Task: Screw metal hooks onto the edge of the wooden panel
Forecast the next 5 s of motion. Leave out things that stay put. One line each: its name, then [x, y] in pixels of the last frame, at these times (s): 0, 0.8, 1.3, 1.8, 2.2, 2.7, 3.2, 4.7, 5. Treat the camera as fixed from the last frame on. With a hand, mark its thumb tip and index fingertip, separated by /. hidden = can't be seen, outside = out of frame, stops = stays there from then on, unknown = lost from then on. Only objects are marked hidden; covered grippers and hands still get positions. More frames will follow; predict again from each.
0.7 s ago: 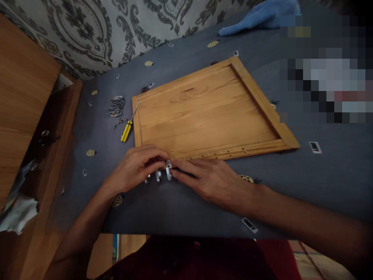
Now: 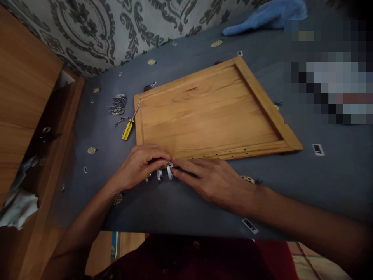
yellow and black screwdriver: [129, 125] [129, 125] [129, 125] [129, 125] [129, 125] [129, 125] [128, 126] [141, 155] [142, 158]
left hand: [170, 161]/[171, 163] [170, 189]/[171, 161] [175, 180]/[167, 166] [173, 181]/[167, 166] [173, 181]/[167, 165] [161, 159]/[156, 153] [126, 133]/[123, 135] [138, 157]/[132, 142] [144, 164]/[139, 150]

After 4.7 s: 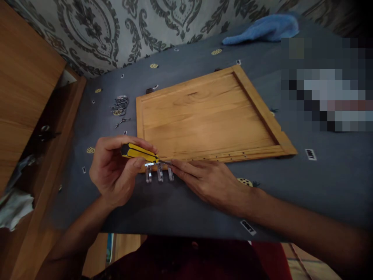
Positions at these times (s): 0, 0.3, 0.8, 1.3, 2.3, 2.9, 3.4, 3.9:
yellow and black screwdriver: [146, 155] [146, 158] [148, 154] [150, 153] [156, 147] [157, 143] [151, 146] [149, 142]
left hand: [144, 157]/[138, 141] [149, 163]/[145, 149] [149, 157]/[147, 142] [152, 160]/[136, 137] [165, 156]/[166, 130] [167, 151]/[169, 124] [164, 153]/[155, 125] [153, 149]/[154, 117]

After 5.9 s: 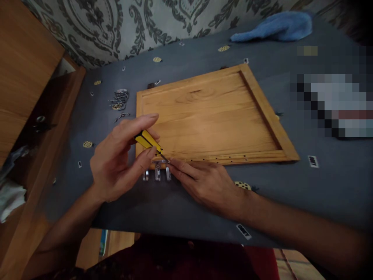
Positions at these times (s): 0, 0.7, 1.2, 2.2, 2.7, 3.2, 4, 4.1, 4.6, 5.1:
left hand: [158, 151]/[158, 119] [160, 154]/[153, 120] [156, 154]/[155, 124] [158, 160]/[157, 128] unknown

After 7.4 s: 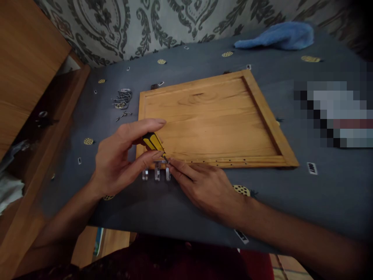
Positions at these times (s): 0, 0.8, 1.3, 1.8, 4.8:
yellow and black screwdriver: [155, 144] hidden hidden [146, 138] [139, 128]

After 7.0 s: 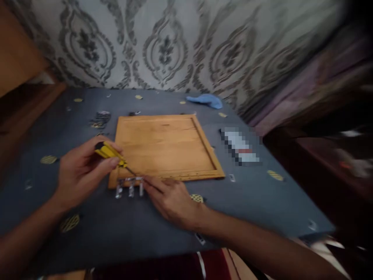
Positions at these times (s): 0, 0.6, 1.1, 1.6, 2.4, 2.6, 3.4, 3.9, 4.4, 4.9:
yellow and black screwdriver: [113, 156] [117, 158] [125, 163] [131, 159] [130, 155] [131, 156] [132, 157] [133, 158] [134, 157] [131, 153]
left hand: [119, 154]/[120, 151] [125, 165]/[127, 153] [130, 170]/[133, 153] [135, 169]/[137, 144] [135, 165]/[137, 141] [134, 164]/[137, 142] [136, 167]/[141, 144] [138, 169]/[143, 143] [138, 165]/[146, 144] [135, 162]/[138, 138]
right hand: [151, 193]/[140, 182] [152, 189]/[141, 183] [152, 189]/[141, 182] [153, 189]/[140, 182] [139, 198]/[140, 185] [141, 192]/[140, 185] stops

